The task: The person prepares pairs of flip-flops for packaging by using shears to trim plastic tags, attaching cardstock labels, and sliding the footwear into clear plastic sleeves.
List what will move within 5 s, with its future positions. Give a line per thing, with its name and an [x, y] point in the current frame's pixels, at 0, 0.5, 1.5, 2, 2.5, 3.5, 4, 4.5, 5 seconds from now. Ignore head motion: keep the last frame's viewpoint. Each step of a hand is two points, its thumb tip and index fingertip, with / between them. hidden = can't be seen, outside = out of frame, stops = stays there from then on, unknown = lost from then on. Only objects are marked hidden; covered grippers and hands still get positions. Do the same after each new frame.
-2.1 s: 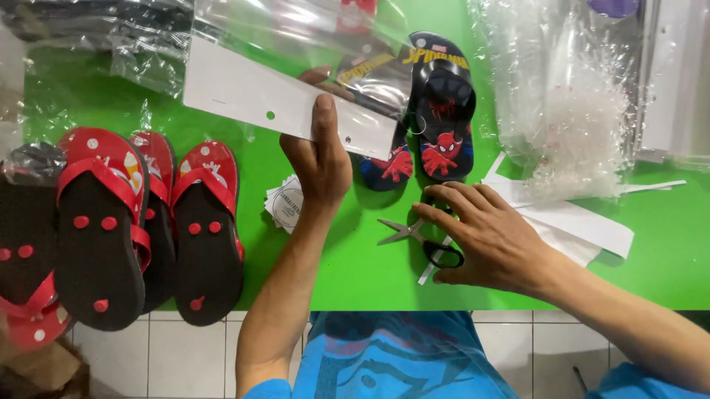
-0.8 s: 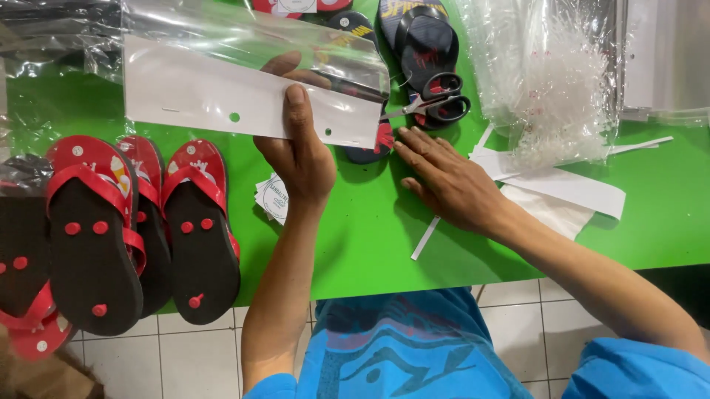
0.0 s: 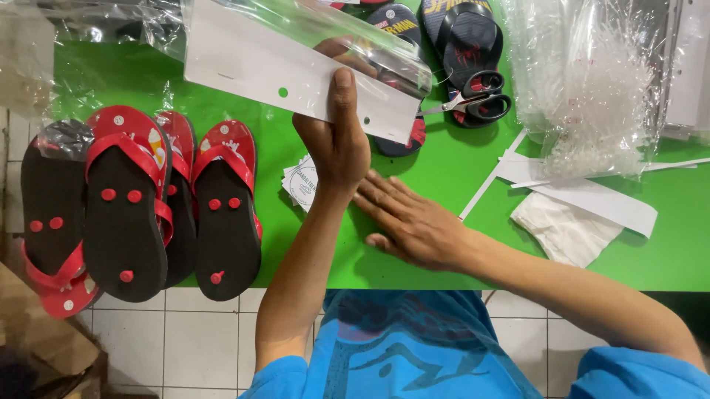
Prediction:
clear plastic sleeve with white card header: [308, 61] [316, 64] [331, 62] [341, 57] [339, 45] [339, 45] [333, 46] [344, 46] [346, 43]
thin white paper strip: [488, 180] [488, 180] [416, 239] [426, 257] [680, 185] [653, 172] [651, 176] [688, 215] [601, 189]
left hand: [342, 76]/[359, 65] [349, 76]/[374, 83] [368, 74]/[383, 59] [377, 76]/[395, 95] [375, 74]/[386, 59] [376, 71]/[381, 53] [369, 77]/[377, 94] [379, 72]/[390, 63] [377, 73]/[390, 62]
right hand: [369, 247]/[353, 200] [385, 255]/[374, 202] [417, 308]/[414, 232] [426, 298]/[421, 291] [671, 170]/[665, 149] [678, 178]/[685, 164] [665, 185]/[671, 195] [663, 189]/[662, 184] [648, 196]/[665, 187]

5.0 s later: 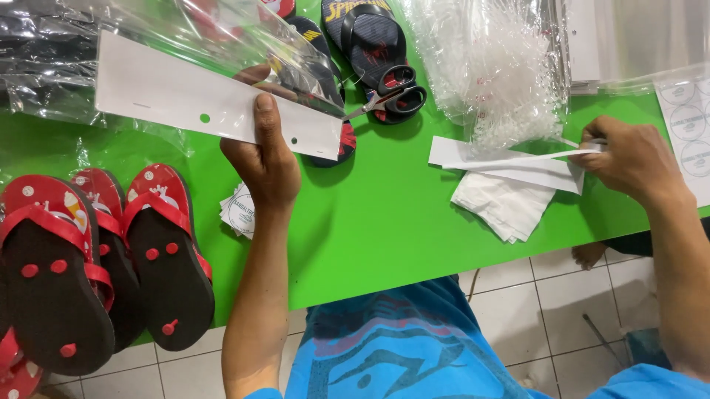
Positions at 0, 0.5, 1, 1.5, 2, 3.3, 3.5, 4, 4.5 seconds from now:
thin white paper strip: [532, 158] [535, 156] [554, 150] [568, 215] [582, 248] [492, 234] [472, 212] [498, 222] [440, 201]
thin white paper strip: [568, 142] [568, 142] [568, 142] [578, 158] [590, 187] [525, 250] [529, 249] [561, 247] [548, 267]
wide white paper strip: [508, 166] [508, 166] [508, 166] [508, 166] [508, 166] [490, 164] [502, 166] [520, 170] [504, 169]
left hand: [264, 100]/[279, 86] [268, 100]/[278, 85] [268, 100]/[276, 81] [263, 100]/[276, 86] [269, 102]/[281, 104] [267, 103]/[273, 85] [263, 101]/[278, 108] [258, 105]/[274, 126] [256, 105]/[274, 133]
right hand: [576, 156]/[590, 144] [575, 160]/[582, 146] [581, 155]/[585, 140] [613, 230]/[611, 179] [625, 242]/[635, 240] [511, 195]/[540, 167] [530, 186]/[544, 189] [553, 160]/[557, 157] [506, 195]/[527, 166]

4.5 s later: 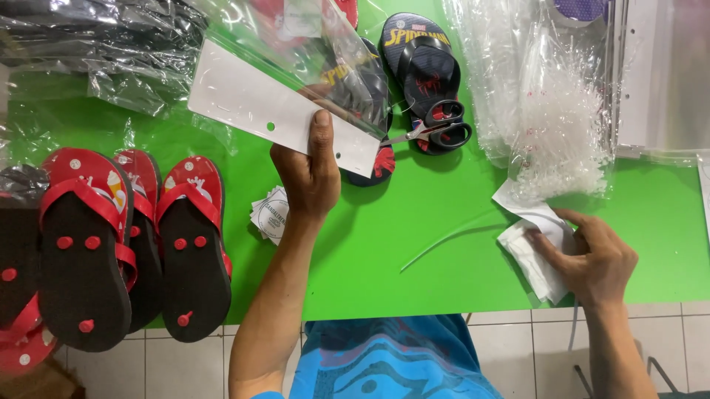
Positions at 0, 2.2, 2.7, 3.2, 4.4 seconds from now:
clear plastic sleeve with white card header: [291, 83] [266, 83] [271, 83] [284, 60] [359, 66]
black-handled scissors: [433, 129] [433, 129] [433, 129] [433, 129] [418, 208]
thin white paper strip: [466, 233] hidden [632, 129] [650, 145] [650, 145]
thin white paper strip: [575, 321] hidden [602, 206] [609, 219] [609, 219]
wide white paper strip: [538, 213] hidden hidden [646, 211] [646, 211]
left hand: [321, 119]/[330, 147] [300, 112]/[307, 92] [304, 115]/[308, 95] [303, 72]/[313, 89] [367, 116]/[356, 75]

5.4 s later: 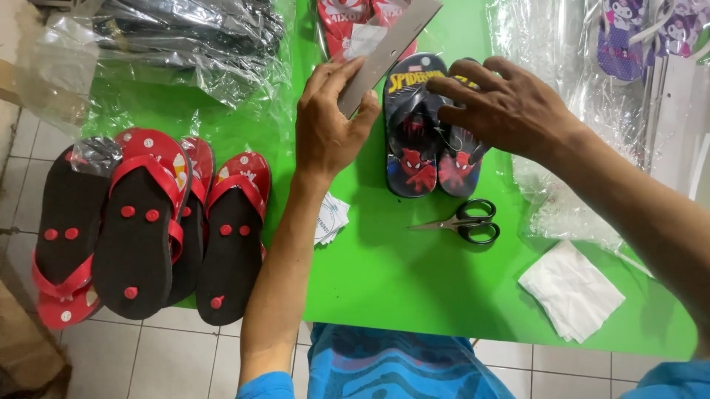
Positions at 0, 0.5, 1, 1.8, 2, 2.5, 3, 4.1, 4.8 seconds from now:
clear plastic sleeve with white card header: [377, 55] [389, 118] [401, 121] [398, 122] [399, 122] [397, 121] [398, 114] [431, 108] [414, 105]
pair of black Spider-Man flip-flops: [435, 127] [509, 210] [521, 232] [493, 242] [484, 245] [470, 238] stops
left hand: [371, 92]/[358, 58] [414, 160]/[406, 131] [419, 169]/[400, 154] [408, 160]/[404, 157] [404, 147]/[404, 153] [417, 160]/[413, 154] [413, 148]/[403, 158] [411, 94]/[430, 73] [420, 108]/[426, 89]
right hand: [478, 118]/[439, 113] [536, 228]/[535, 202] [536, 250]/[535, 226] [496, 258]/[498, 243] [489, 260]/[491, 245] [470, 185]/[467, 167] [447, 141]/[444, 133] [447, 190]/[442, 166] [488, 256]/[479, 234]

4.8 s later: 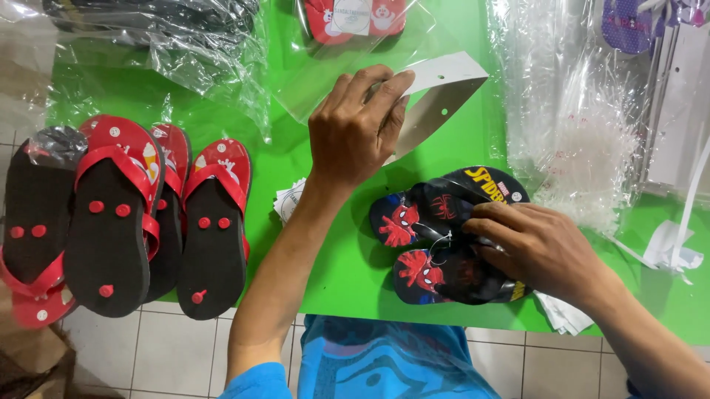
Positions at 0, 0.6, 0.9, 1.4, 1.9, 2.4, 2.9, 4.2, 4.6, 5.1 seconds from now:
clear plastic sleeve with white card header: [394, 89] [386, 84] [391, 90] [385, 86] [390, 84] [374, 87] [367, 89] [433, 38] [442, 30] [454, 29]
pair of black Spider-Man flip-flops: [457, 235] [486, 160] [480, 142] [451, 143] [449, 146] [446, 139] [445, 126] [520, 96] [534, 100] [537, 92]
left hand: [401, 92]/[408, 71] [417, 103]/[414, 77] [439, 118]/[441, 93] [427, 132]/[434, 114] [426, 125]/[432, 104] [420, 114]/[421, 105] [404, 102]/[406, 100] [470, 101]/[457, 118] [473, 106]/[457, 119] [441, 100]/[443, 76]
right hand: [475, 250]/[466, 227] [484, 160]/[492, 130] [457, 146]/[466, 118] [439, 154]/[445, 124] [458, 242]/[470, 150] [460, 226]/[483, 132] [507, 156]/[520, 129] [576, 83]/[564, 83] [650, 104]/[570, 65] [631, 77]/[610, 83]

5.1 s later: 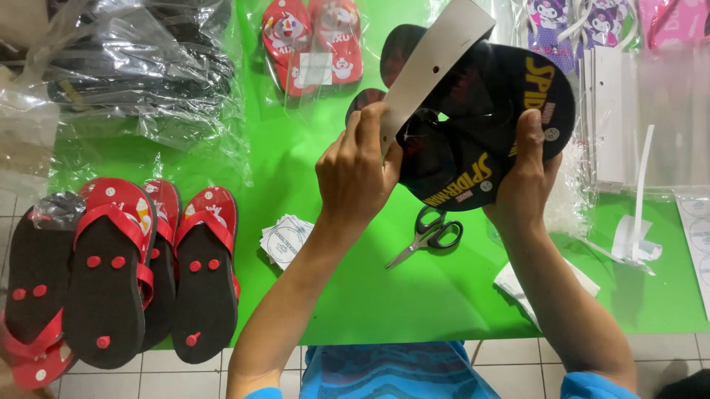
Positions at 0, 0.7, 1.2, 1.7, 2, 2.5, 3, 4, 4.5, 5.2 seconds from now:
clear plastic sleeve with white card header: [388, 78] [392, 85] [407, 92] [403, 106] [398, 116] [386, 124] [413, 138] [398, 160] [405, 165] [402, 125]
pair of black Spider-Man flip-flops: [464, 120] [465, 118] [452, 124] [438, 129] [431, 144] [443, 144] [435, 151] [408, 117] [416, 122] [440, 66]
left hand: [389, 134]/[385, 115] [409, 138]/[415, 126] [414, 151]/[425, 129] [425, 163]/[442, 139] [417, 170]/[435, 148] [414, 147]/[422, 128] [407, 143]/[417, 126] [368, 147]/[367, 152] [377, 136]/[384, 141] [349, 88]/[361, 90]
right hand: [529, 101]/[522, 106] [563, 121]/[509, 80] [527, 106]/[504, 110] [501, 124]/[490, 114] [491, 121]/[496, 103] [480, 137]/[499, 89] [444, 186]/[443, 159] [418, 108]/[429, 82] [415, 118]/[416, 83] [490, 70]/[515, 3]

